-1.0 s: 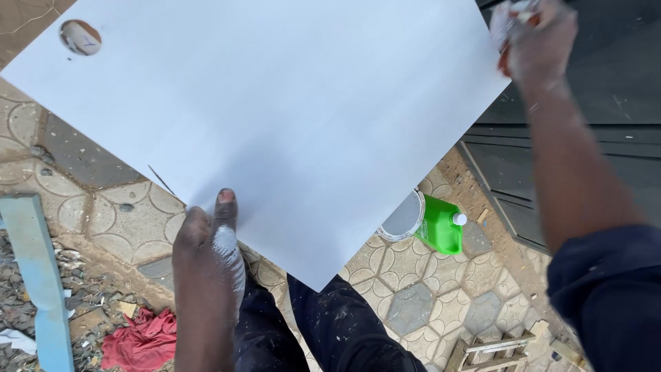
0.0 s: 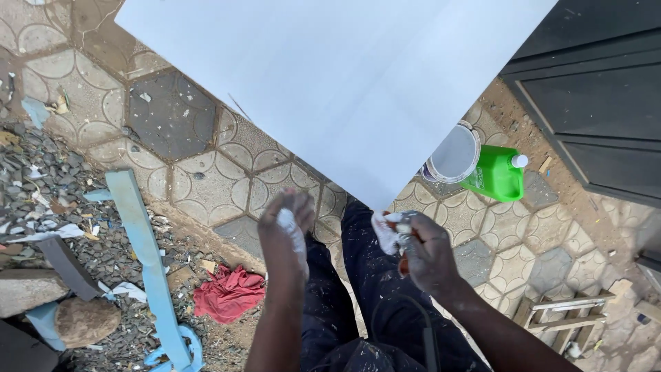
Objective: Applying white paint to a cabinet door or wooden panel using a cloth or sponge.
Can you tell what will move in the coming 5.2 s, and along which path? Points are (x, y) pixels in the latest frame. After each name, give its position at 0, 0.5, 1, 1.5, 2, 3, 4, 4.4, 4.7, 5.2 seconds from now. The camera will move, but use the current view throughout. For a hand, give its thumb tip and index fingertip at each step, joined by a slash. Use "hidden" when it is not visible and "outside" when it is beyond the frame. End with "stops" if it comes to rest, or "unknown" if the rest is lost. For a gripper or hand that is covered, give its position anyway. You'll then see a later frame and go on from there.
paint-soaked orange and white cloth pad: (393, 238) (470, 179) (454, 154) (437, 150) (439, 157) (447, 45) outside (305, 144) outside (282, 146)
left hand: (291, 197)/(294, 189) (446, 202)/(442, 203) (483, 163)/(466, 159) (474, 166)/(456, 160) (439, 178)/(422, 167) (262, 111)/(252, 95) (251, 67)/(274, 91) (249, 58)/(242, 104) (246, 56)/(265, 83) (222, 37)/(233, 95)
right hand: (399, 229)/(389, 224) (476, 174)/(478, 169) (450, 149)/(449, 144) (436, 141)/(436, 148) (445, 151)/(443, 149) (442, 32)/(450, 35) outside (305, 163)/(298, 154) outside (282, 164)/(279, 157)

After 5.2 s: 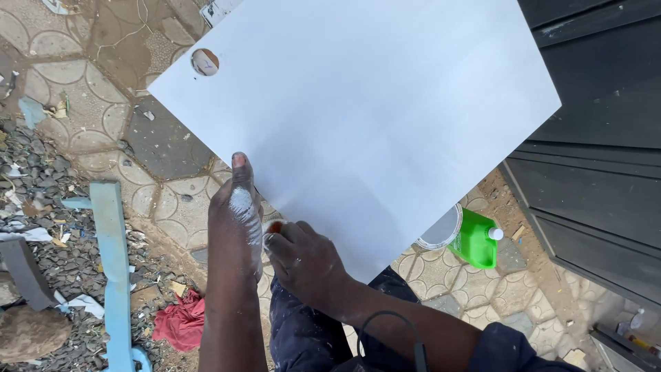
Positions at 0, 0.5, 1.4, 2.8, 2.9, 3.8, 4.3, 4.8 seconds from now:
paint-soaked orange and white cloth pad: (275, 231) outside (544, 202) (422, 226) (422, 226) (443, 234) (479, 191) (406, 147)
left hand: (238, 154)/(238, 206) (244, 143)/(242, 171) (419, 207)/(413, 194) (423, 258)/(413, 247) (412, 254)/(404, 239) (415, 275)/(421, 255) (316, 238)/(313, 232) (241, 184)/(219, 176)
right hand: (272, 249)/(270, 244) outside (549, 188)/(542, 188) (429, 222)/(427, 219) (428, 222)/(424, 221) (446, 221)/(435, 222) (494, 195)/(471, 169) (411, 140)/(414, 133)

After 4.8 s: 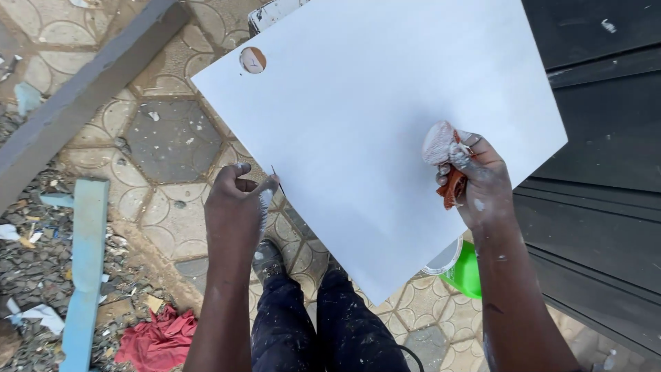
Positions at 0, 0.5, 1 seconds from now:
paint-soaked orange and white cloth pad: (445, 157) (379, 137) (399, 137)
left hand: (278, 179)/(250, 171) (280, 180)/(271, 181) (281, 183)/(272, 178)
right hand: (451, 151)/(454, 145) (375, 138)/(384, 134) (398, 138)/(392, 129)

